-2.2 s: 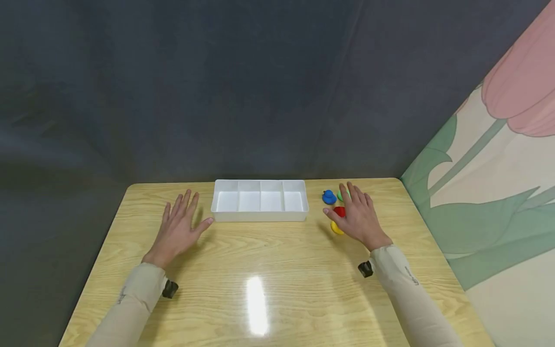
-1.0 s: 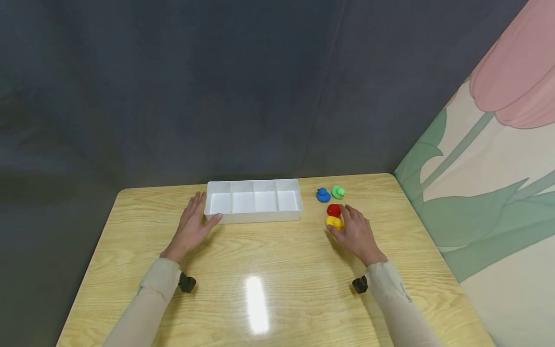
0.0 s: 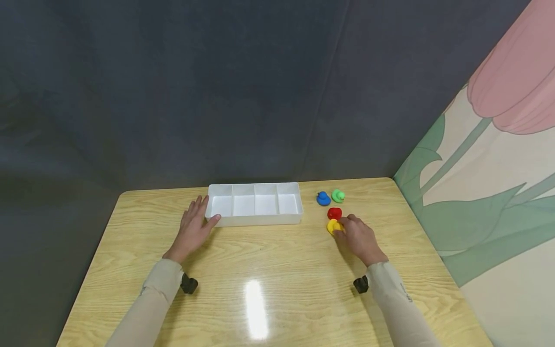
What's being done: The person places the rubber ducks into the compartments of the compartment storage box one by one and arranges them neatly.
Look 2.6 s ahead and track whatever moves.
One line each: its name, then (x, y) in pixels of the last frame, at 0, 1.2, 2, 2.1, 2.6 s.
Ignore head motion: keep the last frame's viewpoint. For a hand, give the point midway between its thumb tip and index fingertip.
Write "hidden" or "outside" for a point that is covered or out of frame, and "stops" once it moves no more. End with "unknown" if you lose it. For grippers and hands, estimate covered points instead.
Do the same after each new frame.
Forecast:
yellow rubber duck: (334, 227) (330, 225) (311, 199) (309, 197) (289, 188)
right hand: (343, 229) (338, 225) (317, 200) (316, 198) (295, 189)

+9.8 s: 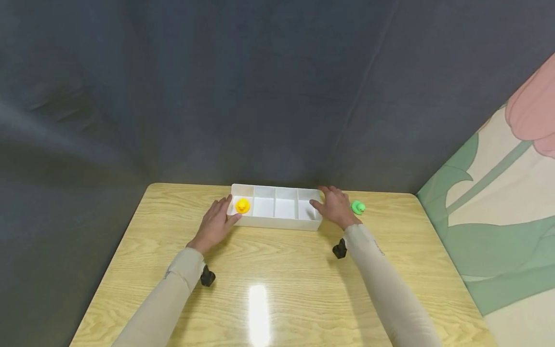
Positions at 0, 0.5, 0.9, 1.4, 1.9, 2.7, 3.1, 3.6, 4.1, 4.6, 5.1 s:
red rubber duck: (350, 224) (350, 224) (350, 224) (350, 224) (352, 223) (357, 217) (359, 212) (353, 202) (341, 196) (331, 193) (318, 190)
right hand: (321, 194) (345, 199) (356, 205) (358, 214) (358, 219) (361, 218) (363, 213) (358, 203) (346, 197) (336, 194) (323, 192)

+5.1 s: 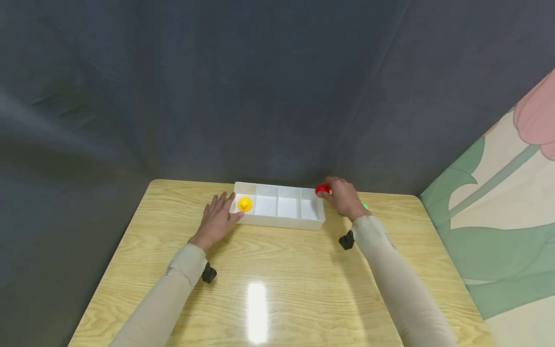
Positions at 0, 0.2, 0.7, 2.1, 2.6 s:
red rubber duck: (323, 190) (317, 190) (302, 190) (273, 193) (266, 197)
right hand: (326, 192) (321, 192) (306, 192) (276, 195) (269, 200)

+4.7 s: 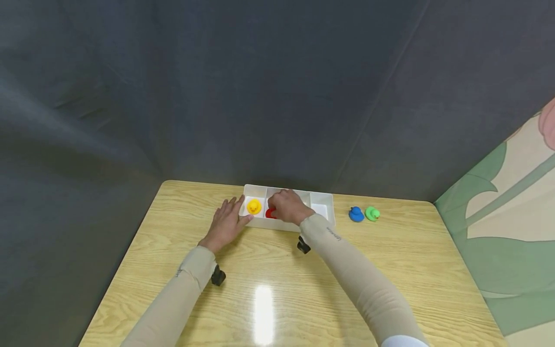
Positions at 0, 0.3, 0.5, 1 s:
right hand: (277, 214) (277, 210) (277, 209) (281, 200)

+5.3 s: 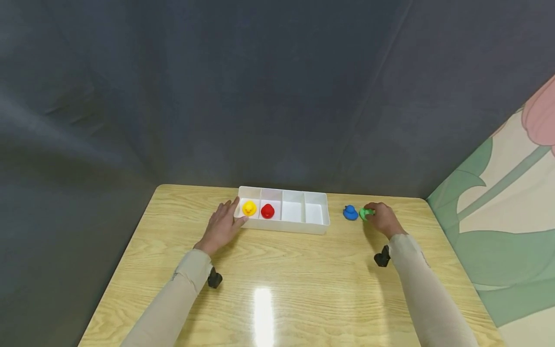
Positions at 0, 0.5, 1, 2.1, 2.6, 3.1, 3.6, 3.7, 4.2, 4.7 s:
green rubber duck: (366, 213) (366, 213) (369, 211) (350, 190) (338, 187) (328, 186) (316, 187) (315, 187) (305, 191) (299, 196)
right hand: (372, 212) (371, 213) (375, 210) (354, 189) (343, 188) (332, 187) (321, 189) (320, 189) (309, 194) (302, 198)

